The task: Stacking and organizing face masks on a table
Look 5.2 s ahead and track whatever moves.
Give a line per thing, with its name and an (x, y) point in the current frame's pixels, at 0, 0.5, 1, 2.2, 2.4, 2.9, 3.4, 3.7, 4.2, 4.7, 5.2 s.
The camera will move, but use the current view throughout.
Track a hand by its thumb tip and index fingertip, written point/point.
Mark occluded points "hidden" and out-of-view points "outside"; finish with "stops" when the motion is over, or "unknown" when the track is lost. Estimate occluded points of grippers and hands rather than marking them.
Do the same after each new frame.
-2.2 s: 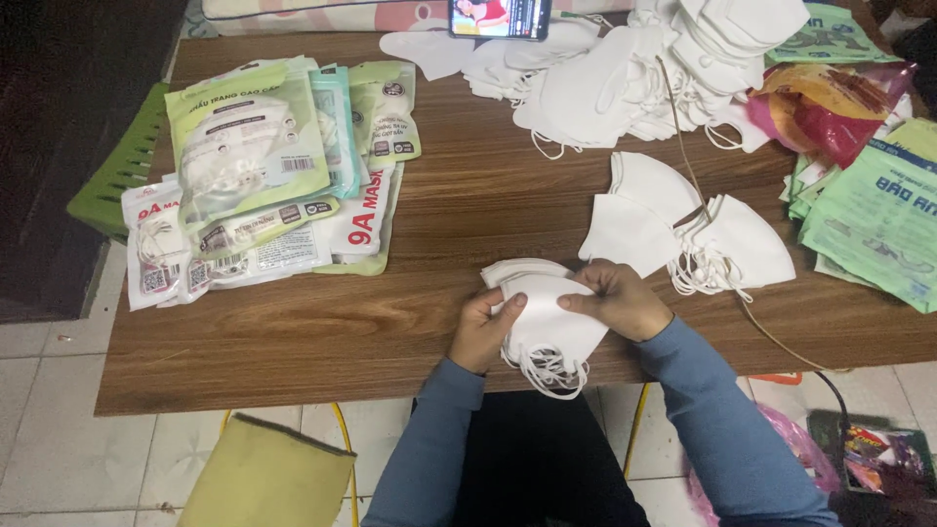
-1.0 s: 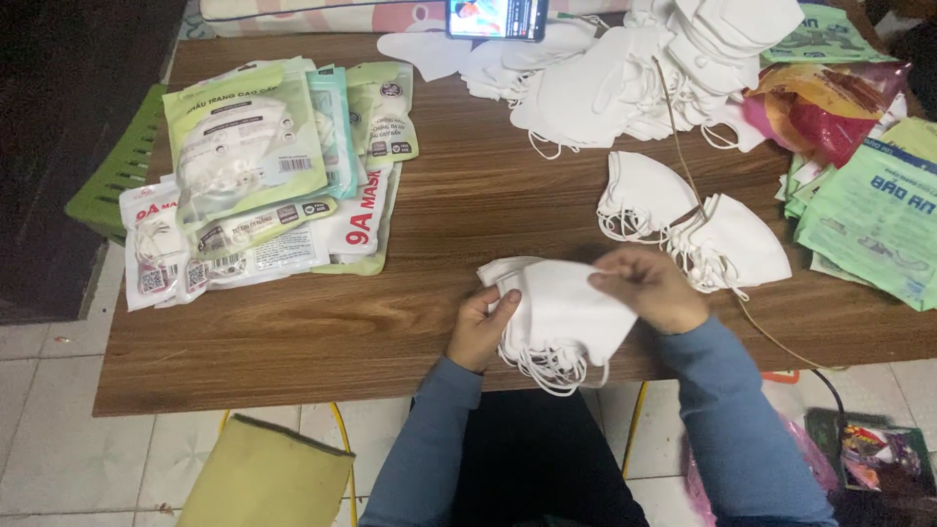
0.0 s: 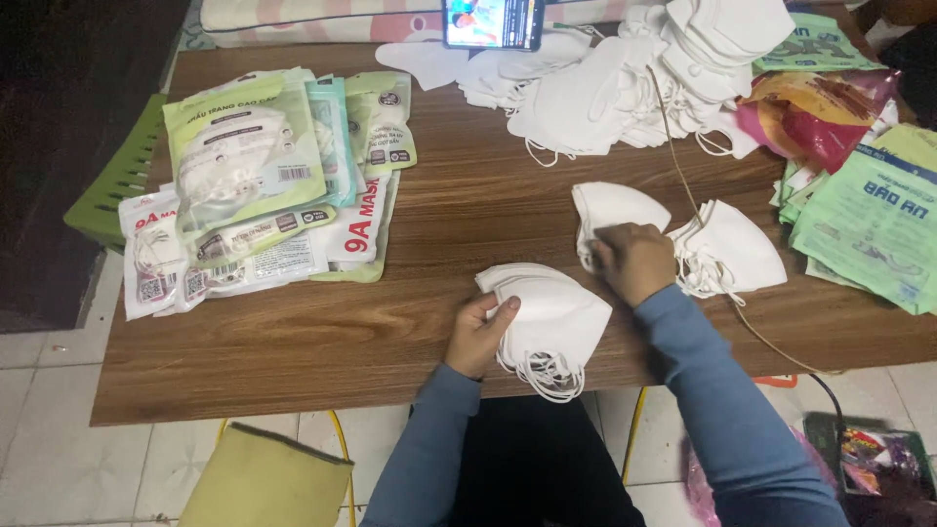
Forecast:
stack of white folded masks: (545, 316) (543, 316) (543, 317) (524, 320) (529, 317) (544, 316) (544, 317) (545, 316) (540, 315) (535, 315) (543, 318)
small pile of white masks: (618, 217) (597, 240) stops
white folded mask: hidden hidden (608, 237) (571, 311) (557, 316) (557, 318) hidden hidden hidden hidden hidden
white folded mask: hidden hidden hidden hidden (604, 235) (604, 235) (604, 235) (604, 236) (621, 263) (552, 316) (554, 318)
right hand: (597, 246)/(599, 235) (602, 247)/(632, 198) (601, 248)/(631, 202) (575, 309)/(578, 289) (556, 314)/(562, 295) (586, 252)/(594, 241) (606, 248)/(630, 212) (608, 248)/(626, 228) (621, 249)/(634, 237) (560, 303)/(567, 295) (605, 253)/(628, 217)

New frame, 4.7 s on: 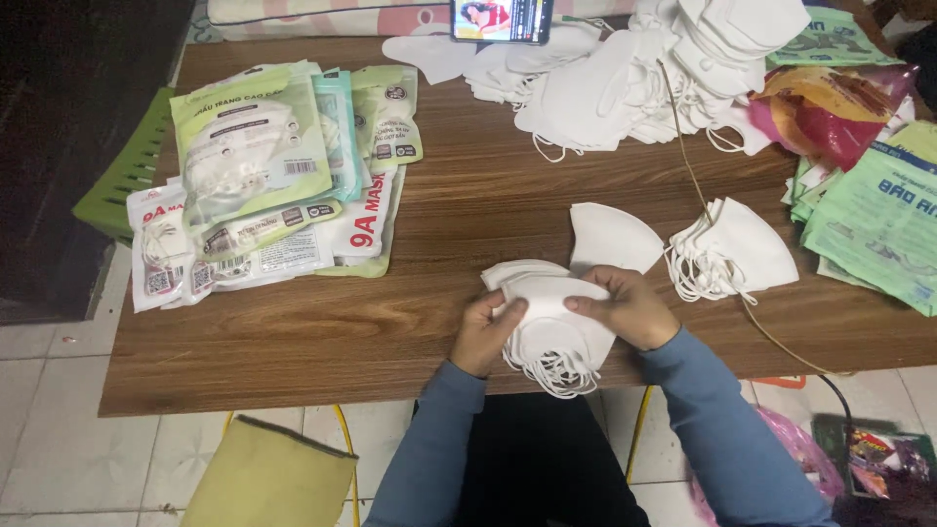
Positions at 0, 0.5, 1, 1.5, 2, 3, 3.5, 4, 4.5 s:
stack of white folded masks: hidden hidden hidden hidden hidden hidden hidden (555, 347) (548, 380)
white folded mask: (613, 237) (613, 237) (607, 240) (607, 269) (561, 300) (561, 306) hidden hidden hidden
white folded mask: hidden hidden hidden hidden (614, 235) (610, 238) (638, 226) (579, 347) (556, 384)
left hand: (533, 304)/(535, 293) (536, 306)/(534, 294) (536, 306)/(533, 296) (535, 303)/(529, 284) (522, 305)/(525, 298) (527, 300)/(525, 285) (511, 291)/(514, 280) (512, 328)/(521, 312) (516, 367)/(523, 339)
right hand: (567, 302)/(574, 294) (613, 251)/(637, 216) (615, 253)/(631, 235) (622, 269)/(633, 233) (574, 299)/(587, 262) (619, 242)/(633, 224) (660, 217)/(669, 210) (600, 319)/(604, 308) (570, 354)/(572, 344)

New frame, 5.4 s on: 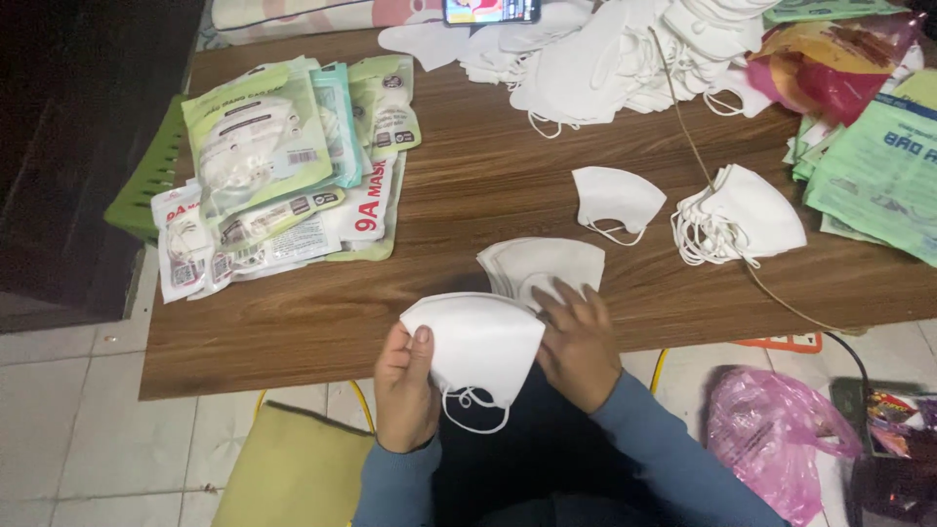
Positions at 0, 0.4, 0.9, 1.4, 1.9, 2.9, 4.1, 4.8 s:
stack of white folded masks: (542, 272) (621, 227) (629, 214) stops
stack of white folded masks: (476, 346) (481, 336) (502, 333) (500, 324) (523, 343) (521, 342) (512, 332) (526, 333)
white folded mask: hidden hidden (642, 213) (645, 220) (533, 345) (525, 343) hidden hidden
white folded mask: hidden hidden hidden hidden (636, 214) (636, 214) (629, 215) (532, 334)
left hand: (423, 331)/(433, 311) (433, 329)/(440, 312) (459, 326)/(467, 317) (462, 322)/(473, 315) (487, 329)/(500, 310) (481, 333)/(493, 317) (474, 322)/(486, 305) (492, 314)/(506, 303)
right hand: (537, 344)/(530, 324) (595, 274)/(597, 242) (643, 222)/(680, 167) (679, 200)/(685, 195) (558, 315)/(561, 312) (632, 230)/(661, 203) (647, 219)/(670, 192) (542, 329)/(545, 292)

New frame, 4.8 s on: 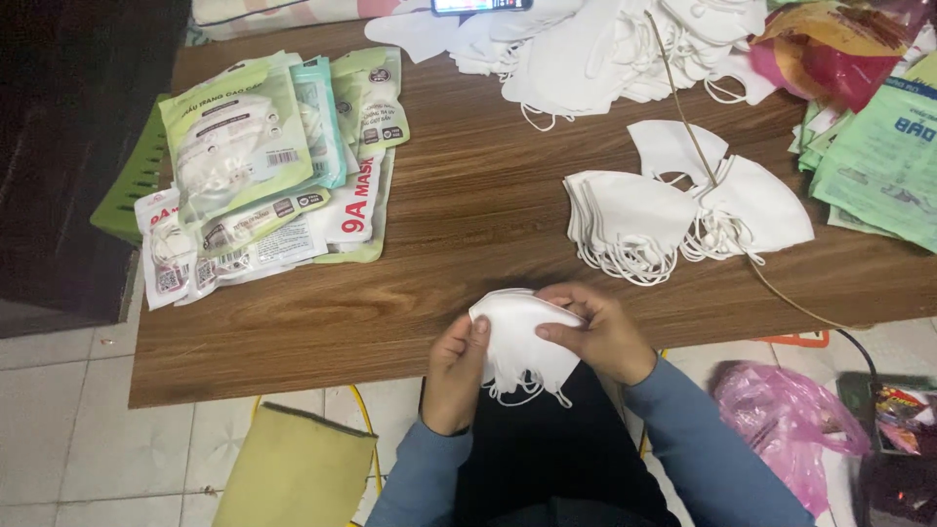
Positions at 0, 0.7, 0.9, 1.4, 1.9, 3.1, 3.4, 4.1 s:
stack of white folded masks: (520, 337) (519, 340) (520, 340) (513, 338) (498, 334) (526, 345) stops
white folded mask: (641, 211) (641, 211) (641, 211) (642, 210) (562, 305) (529, 343) hidden hidden
left hand: (485, 318)/(499, 306) (485, 330)/(494, 314) (488, 332)/(495, 313) (479, 329)/(487, 314) (474, 319)/(479, 307) (474, 311)/(501, 307) (467, 315)/(494, 308) (493, 330)/(489, 305)
right hand: (537, 332)/(540, 293) (635, 231)/(662, 178) (631, 235)/(663, 183) (665, 198)/(680, 191) (587, 278)/(596, 261) (549, 312)/(548, 299) (552, 314)/(549, 304) (543, 309)/(543, 293)

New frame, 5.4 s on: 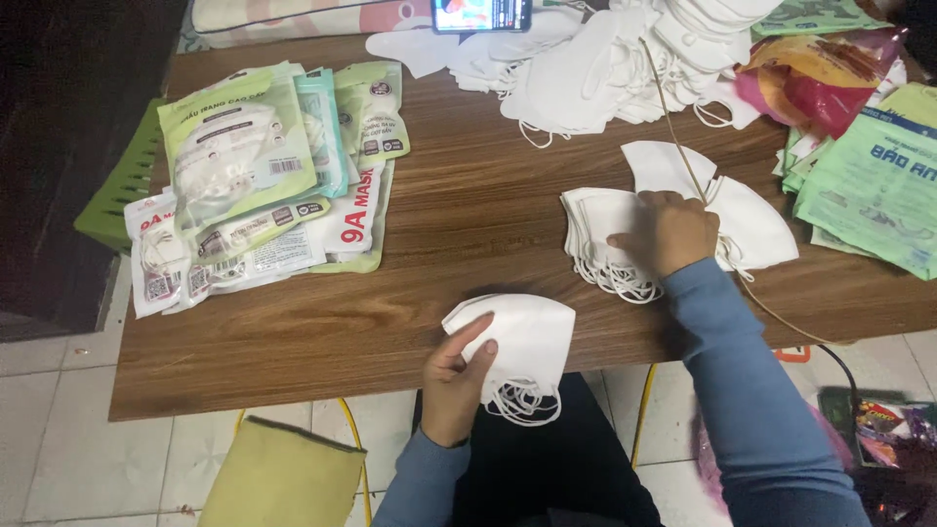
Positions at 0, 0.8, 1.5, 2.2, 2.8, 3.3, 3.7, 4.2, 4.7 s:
white folded mask: (618, 225) (582, 302) (520, 346) hidden hidden hidden hidden hidden hidden
white folded mask: hidden hidden (616, 223) (618, 227) (604, 253) (533, 341) (527, 341) hidden hidden
left hand: (493, 344)/(490, 317) (483, 328)/(490, 310) (481, 326)/(489, 320) (481, 330)/(487, 322) (479, 326)/(491, 318) (486, 317)/(504, 317) (476, 321)/(495, 324) stops
right hand: (609, 242)/(642, 199) (590, 279)/(589, 265) (626, 233)/(649, 198) (632, 241)/(645, 209) (634, 239)/(638, 227) (549, 318)/(550, 312) (563, 292)/(564, 270) (615, 243)/(642, 203) (627, 230)/(641, 213)

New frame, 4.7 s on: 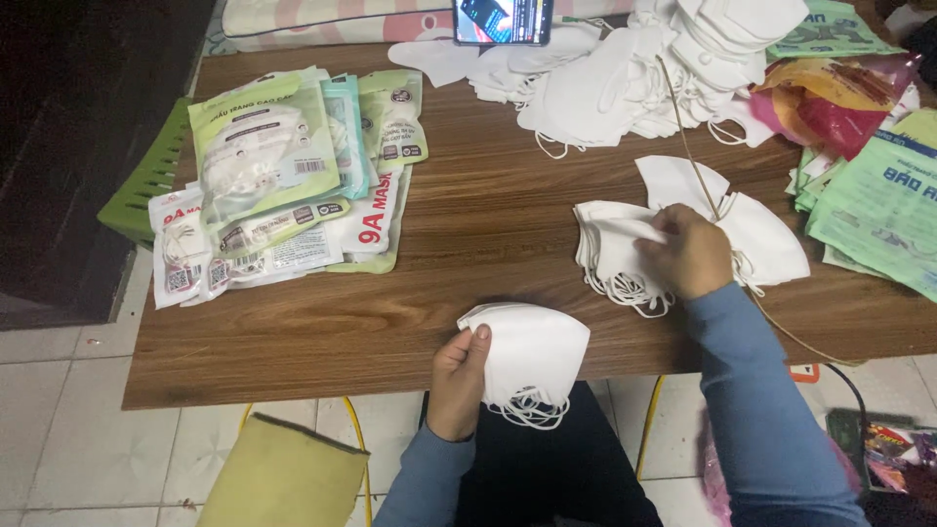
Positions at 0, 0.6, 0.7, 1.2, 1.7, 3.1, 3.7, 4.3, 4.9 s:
stack of white folded masks: (527, 353) (528, 348) (531, 350) (523, 349) (524, 351) (512, 354) (526, 323) (507, 244) (499, 284)
white folded mask: (630, 239) (548, 339) (544, 343) (526, 344) hidden hidden hidden hidden hidden
left hand: (487, 325)/(503, 329) (496, 318)/(511, 321) (498, 320)/(515, 322) (485, 324)/(500, 324) (486, 327)/(498, 321) (482, 330)/(480, 311) (474, 301)/(503, 291) (458, 212)/(466, 221) (498, 273)/(495, 228)
right hand: (639, 242)/(653, 226) (556, 323)/(557, 311) (551, 327)/(553, 315) (601, 259)/(606, 250) (624, 251)/(657, 206) (553, 370)/(535, 322) (528, 340)/(529, 310) (509, 260)/(510, 237) (505, 280)/(503, 262)

